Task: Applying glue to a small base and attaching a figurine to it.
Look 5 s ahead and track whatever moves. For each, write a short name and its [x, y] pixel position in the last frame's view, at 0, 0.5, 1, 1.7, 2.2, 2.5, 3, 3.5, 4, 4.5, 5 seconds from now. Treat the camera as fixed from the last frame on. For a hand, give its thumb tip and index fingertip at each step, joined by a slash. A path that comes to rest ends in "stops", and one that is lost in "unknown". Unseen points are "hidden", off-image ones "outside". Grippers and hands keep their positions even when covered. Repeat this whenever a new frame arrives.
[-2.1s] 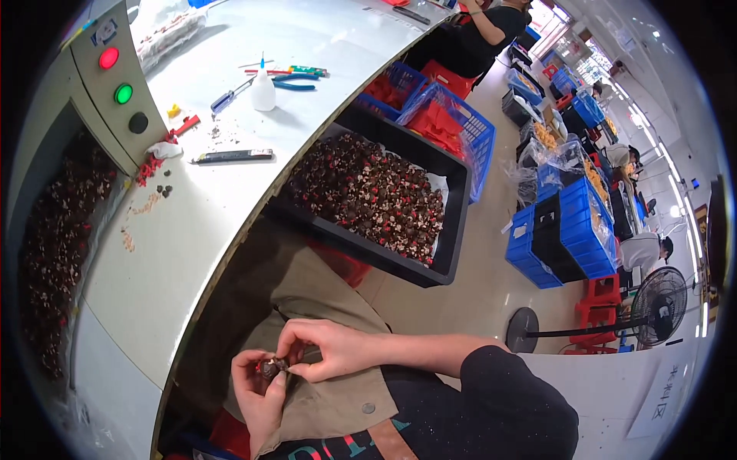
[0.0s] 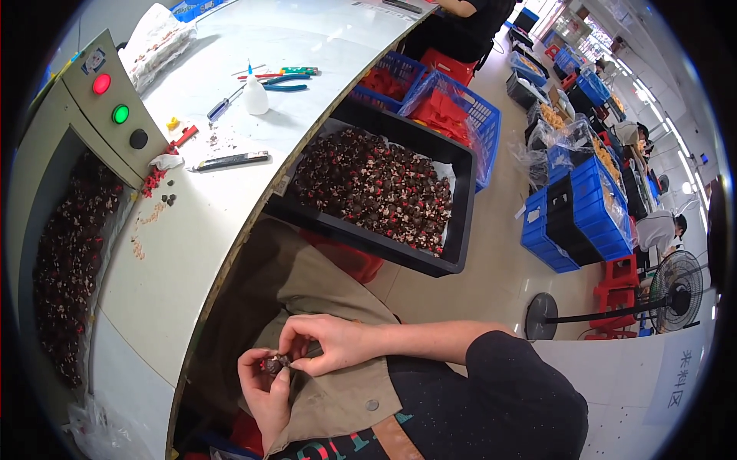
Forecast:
small brown figurine with red bow: [275, 363] [276, 365] [276, 364] [276, 367] [280, 372] [287, 368] [290, 363] [279, 354] [272, 350] stops
left hand: [286, 373]/[263, 351] [286, 373]/[263, 352] [284, 373]/[261, 351] [287, 375]/[263, 354] [293, 379]/[269, 358] [303, 376]/[279, 355] [304, 374]/[277, 350] [291, 366]/[267, 341] [284, 362]/[260, 338] [284, 360]/[260, 335] [281, 356]/[262, 333]

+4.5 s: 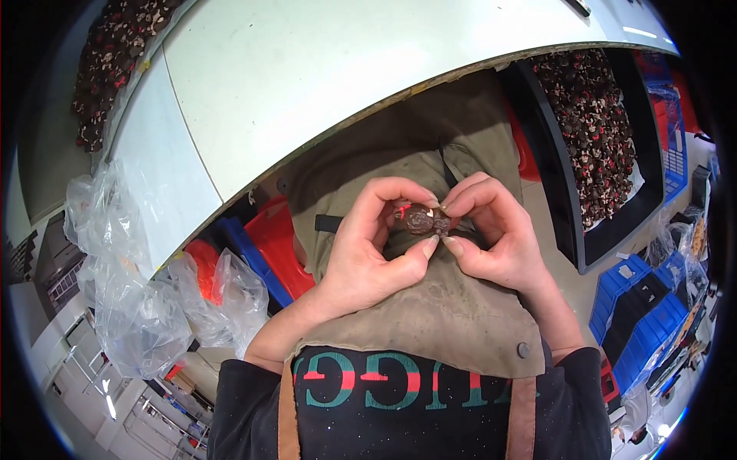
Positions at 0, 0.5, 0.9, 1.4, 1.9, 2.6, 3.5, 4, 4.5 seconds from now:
small brown figurine with red bow: [424, 221] [424, 217] [428, 206] [425, 207] [426, 222] [431, 222] [433, 220] [441, 214] [448, 216]
left hand: [428, 250]/[421, 195] [429, 244]/[422, 190] [427, 229]/[429, 173] [423, 218]/[429, 165] [412, 208]/[442, 177] [414, 205]/[445, 178] [415, 198]/[443, 187] [422, 182]/[438, 186] [429, 188]/[446, 189]
right hand: [450, 250]/[454, 211] [447, 244]/[454, 211] [445, 238]/[455, 205] [434, 237]/[451, 211] [449, 228]/[450, 215] [440, 254]/[451, 228] [440, 244]/[454, 223] [431, 236]/[452, 199] [437, 235]/[461, 201]

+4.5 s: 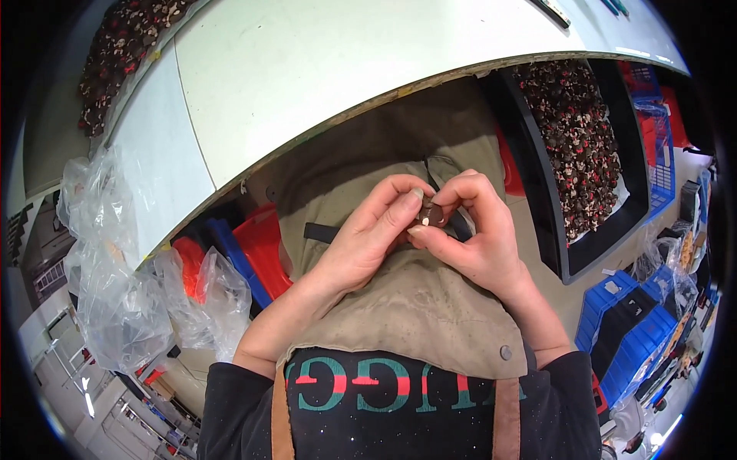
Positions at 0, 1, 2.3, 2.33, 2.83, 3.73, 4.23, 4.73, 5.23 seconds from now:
small brown figurine with red bow: [428, 215] [434, 220] [457, 203] [458, 206] [426, 215] [410, 213] [404, 216] [434, 227] [416, 259]
left hand: [411, 188]/[428, 191] [419, 201]/[436, 208] [437, 220]/[452, 180] [436, 224]/[451, 183] [427, 227]/[422, 188] [405, 225]/[397, 186] [399, 225]/[391, 186] unknown
right hand: [418, 234]/[441, 201] [421, 245]/[448, 209] [446, 234]/[477, 193] [446, 235]/[476, 194] [436, 253]/[458, 199] [412, 256]/[434, 199] [409, 258]/[434, 203] [434, 264]/[467, 209] [415, 294]/[443, 239]

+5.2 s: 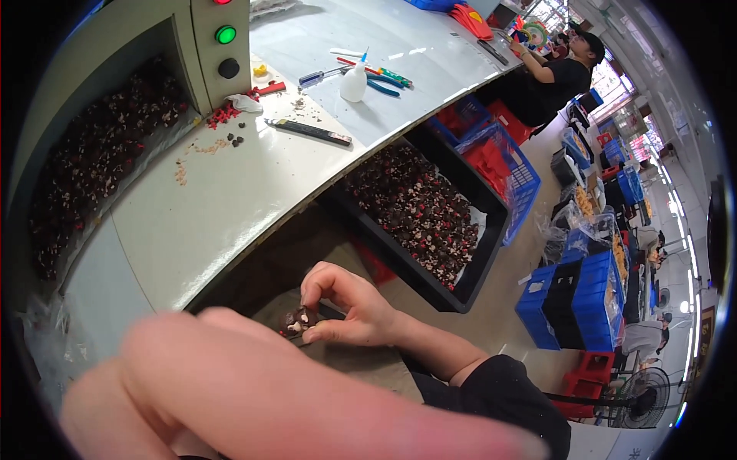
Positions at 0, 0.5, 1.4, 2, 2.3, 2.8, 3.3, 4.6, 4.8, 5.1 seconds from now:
small brown figurine with red bow: [299, 321] [308, 312] [294, 309] [311, 284] [299, 296] [298, 300] [299, 293] [295, 290] [296, 291] [298, 297]
left hand: [76, 411]/[82, 393] [117, 421]/[140, 403] [91, 357]/[106, 360] [268, 286]/[270, 261] [277, 295]/[298, 281] [279, 295]/[301, 282] [280, 288]/[301, 277] [277, 288]/[297, 274] [279, 291]/[297, 277] [283, 296]/[298, 283]
right hand: [308, 342]/[309, 305] [316, 334]/[319, 299] [306, 326]/[307, 293] [314, 300]/[322, 272] [303, 310]/[309, 280] unknown

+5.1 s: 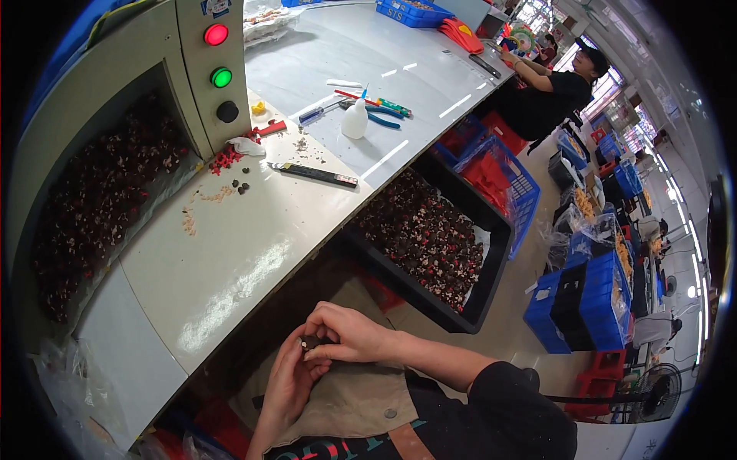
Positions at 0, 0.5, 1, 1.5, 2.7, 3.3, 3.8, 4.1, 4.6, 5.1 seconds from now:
left hand: [294, 344]/[306, 327] [301, 343]/[311, 322] [296, 341]/[307, 321] [294, 352]/[301, 332] [300, 343]/[312, 321] [348, 353]/[348, 309] outside/[220, 455] [158, 282]/[148, 248] [101, 201]/[101, 188] [92, 224]/[82, 211]
right hand: [310, 355]/[312, 332] [313, 355]/[317, 333] [310, 357]/[310, 334] [307, 367]/[305, 344] [313, 364]/[319, 339] [418, 262]/[421, 250] [317, 278]/[313, 268] [244, 278]/[237, 271] [240, 283]/[239, 281] [238, 290]/[236, 284]

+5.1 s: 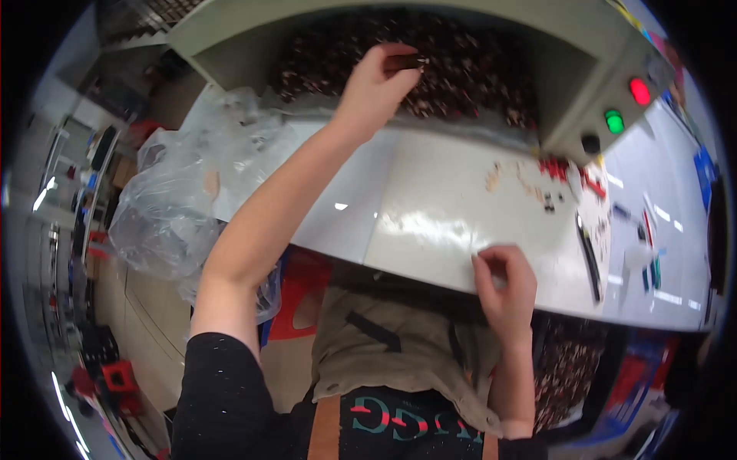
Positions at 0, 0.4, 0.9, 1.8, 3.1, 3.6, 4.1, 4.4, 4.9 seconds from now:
small brown figurine with red bow: [405, 62] [447, 326] [437, 342] [440, 327] [439, 331] [438, 331] [441, 339] stops
left hand: [416, 75]/[410, 54] [436, 312]/[449, 307] [432, 323]/[445, 325] [432, 311]/[442, 308] [428, 320]/[444, 301] [429, 320]/[444, 298] [433, 327]/[452, 310] [427, 330]/[447, 315] [428, 336]/[448, 314]
right hand: [481, 262]/[487, 258] [466, 342]/[482, 308] [435, 359]/[448, 339] [435, 347]/[449, 333] [430, 348]/[444, 338] [430, 348]/[444, 338] [429, 356]/[449, 348] [423, 357]/[444, 349] [429, 361]/[448, 348]

